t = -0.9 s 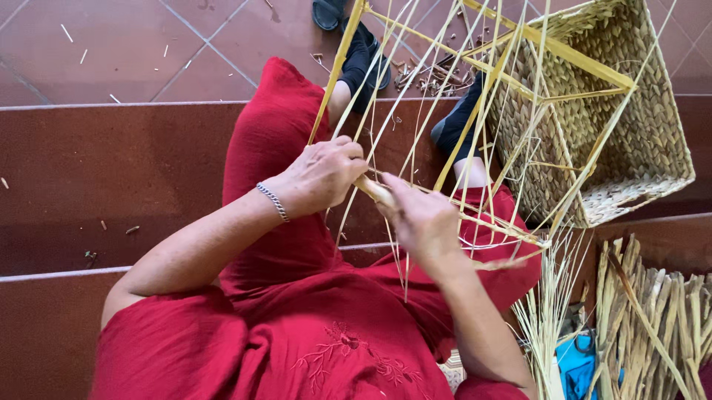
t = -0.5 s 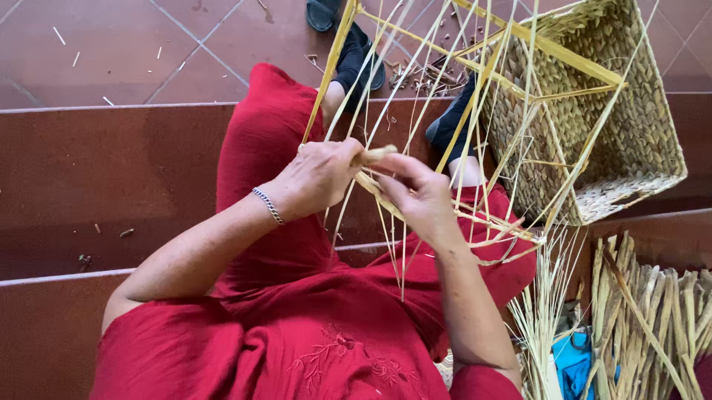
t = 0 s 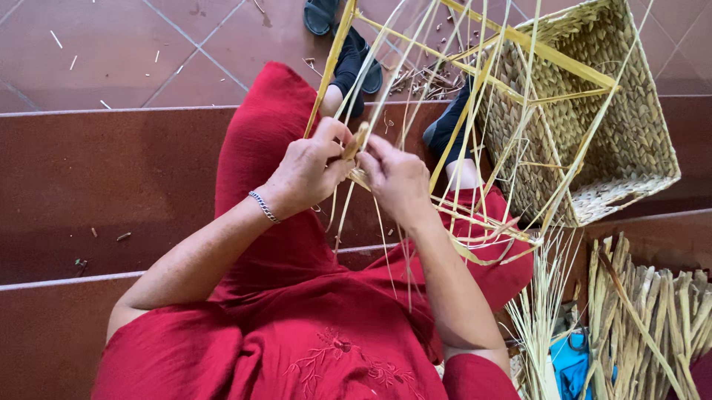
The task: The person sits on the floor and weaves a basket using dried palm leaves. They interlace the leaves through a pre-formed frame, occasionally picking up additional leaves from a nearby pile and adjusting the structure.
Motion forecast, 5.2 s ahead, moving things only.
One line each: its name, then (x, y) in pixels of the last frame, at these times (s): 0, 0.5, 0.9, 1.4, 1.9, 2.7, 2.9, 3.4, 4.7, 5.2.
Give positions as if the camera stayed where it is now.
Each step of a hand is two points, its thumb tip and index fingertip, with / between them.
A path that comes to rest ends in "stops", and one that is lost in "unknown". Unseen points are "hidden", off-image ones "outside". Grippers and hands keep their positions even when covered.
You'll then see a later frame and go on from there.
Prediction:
yellow basket frame with thin ribs: (456, 120) (456, 120) (460, 124) (428, 152) (379, 142) (375, 137) (375, 134) (396, 149) (460, 130) (461, 130)
long dried leaf strip: hidden hidden hidden hidden (529, 330) (529, 330) (529, 330) (540, 323) (308, 170) (370, 184)
bundle of thin pale splints: (540, 322) (540, 322) (540, 322) (540, 322) (546, 381) outside (564, 346) stops
thick twisted dried leaf: (439, 231) (431, 239) (435, 259) (388, 280) (326, 256) (312, 247) (311, 244) (361, 268) (408, 251) (414, 254)
left hand: (350, 162)/(342, 153) (359, 183)/(361, 167) (359, 164)/(356, 159) (337, 191)/(337, 178) (261, 156)/(259, 150) (250, 148)/(248, 142) (248, 148)/(248, 135) (290, 172)/(288, 153) (348, 184)/(346, 176) (360, 166)/(358, 147)
right hand: (363, 162)/(362, 148) (377, 166)/(383, 153) (372, 187)/(382, 188) (415, 266)/(418, 263) (489, 347)/(533, 344) (538, 384)/(552, 389) (516, 353)/(521, 358) (511, 323)/(519, 313) (366, 184)/(383, 191) (365, 189)/(373, 181)

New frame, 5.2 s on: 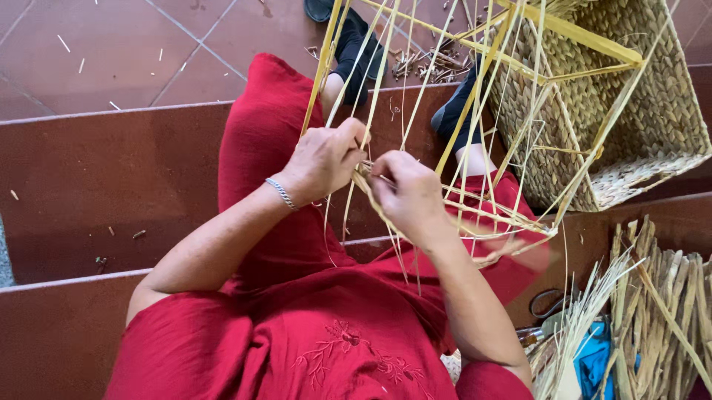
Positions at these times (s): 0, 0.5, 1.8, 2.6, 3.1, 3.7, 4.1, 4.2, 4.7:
long dried leaf strip: (373, 170) (388, 176) (429, 120) (451, 133) (458, 141) (454, 137) (449, 161) (451, 163) (459, 137)
thick twisted dried leaf: (423, 239) (444, 239) (464, 232) (471, 249) (399, 204) (431, 239) (432, 241) (435, 247) (432, 241)
left hand: (364, 152)/(362, 133) (353, 159)/(352, 158) (371, 166)/(368, 150) (377, 167)/(377, 160) (380, 146)/(381, 142) (384, 166)/(389, 165) (380, 158)/(392, 150) (378, 158)/(389, 149) (362, 162)/(362, 156)
right hand: (371, 175)/(378, 167) (392, 194)/(393, 180) (391, 155)/(396, 121) (399, 166)/(392, 137) (403, 186)/(404, 158) (460, 142)/(461, 115) (452, 160)/(460, 158) (450, 160)/(456, 155) (561, 141)/(569, 142)

